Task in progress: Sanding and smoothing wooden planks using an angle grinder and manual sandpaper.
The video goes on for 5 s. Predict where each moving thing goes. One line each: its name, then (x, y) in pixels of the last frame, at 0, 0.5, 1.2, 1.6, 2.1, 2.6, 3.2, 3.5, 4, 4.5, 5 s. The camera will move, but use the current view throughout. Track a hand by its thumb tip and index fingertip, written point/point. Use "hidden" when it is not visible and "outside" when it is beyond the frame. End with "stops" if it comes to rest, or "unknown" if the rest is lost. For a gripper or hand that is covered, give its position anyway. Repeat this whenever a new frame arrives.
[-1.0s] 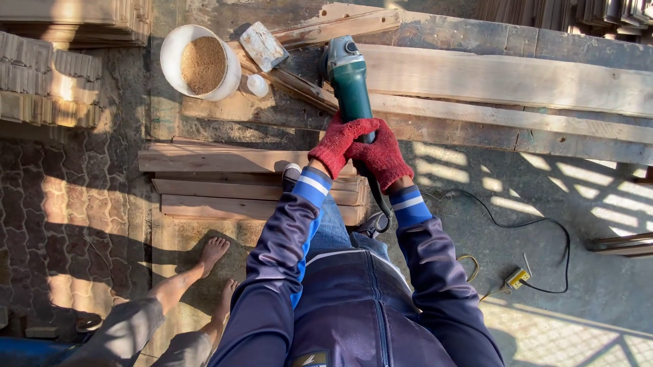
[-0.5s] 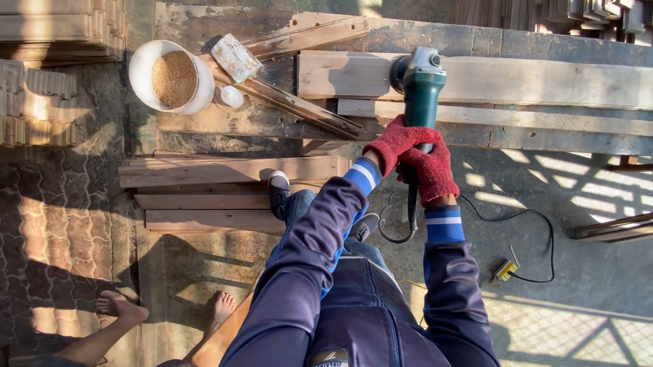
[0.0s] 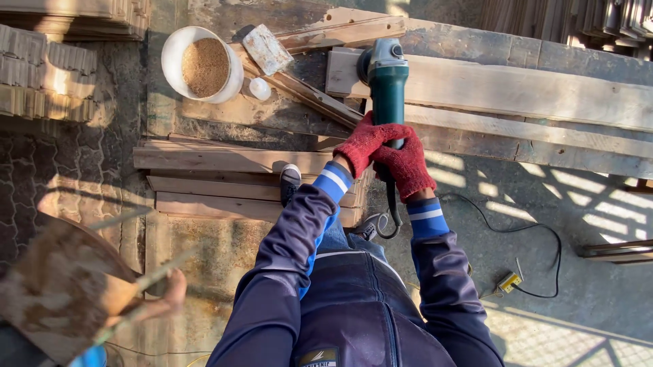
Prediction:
teal angle grinder: (387, 90) (368, 88) (433, 104) (359, 96) (429, 111) (359, 100) (431, 89) (433, 91) (338, 85) (417, 94) (352, 85)
left hand: (404, 131)/(395, 116) (390, 127)/(384, 115) (443, 148)/(434, 134) (380, 139)/(374, 123) (441, 153)/(434, 137) (384, 143)/(376, 127) (447, 132)/(434, 117) (447, 135)/(436, 120) (366, 125)/(359, 112) (433, 137)/(425, 123) (376, 127)/(370, 110)
right hand: (373, 150)/(386, 133) (362, 150)/(373, 130) (410, 159)/(425, 142) (353, 162)/(366, 137) (407, 168)/(419, 155) (354, 164)/(368, 140) (413, 147)/(426, 130) (413, 150)/(424, 134) (342, 151)/(353, 125) (400, 153)/(414, 138) (348, 150)/(361, 127)

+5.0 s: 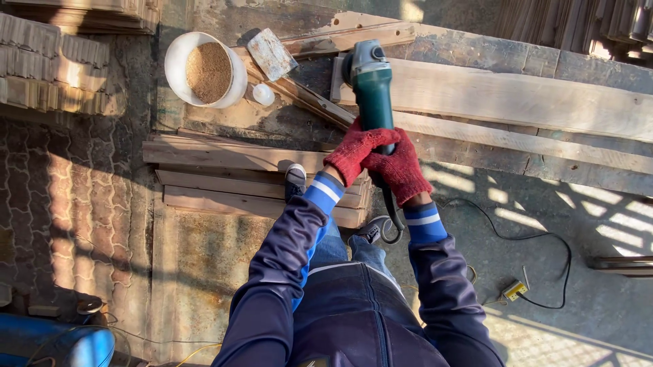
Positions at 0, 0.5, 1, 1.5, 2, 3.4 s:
teal angle grinder: (372, 92) (429, 85) (584, 128) (522, 116) (450, 105) (379, 89)
left hand: (394, 137)/(388, 118) (440, 131)/(432, 113) (566, 175)/(551, 153) (522, 165)/(505, 144) (466, 154)/(454, 135) (411, 133)/(401, 114)
right hand: (362, 158)/(377, 135) (406, 149)/(421, 131) (537, 178)/(553, 164) (487, 177)/(501, 160) (431, 169)/(446, 151) (379, 157)/(397, 119)

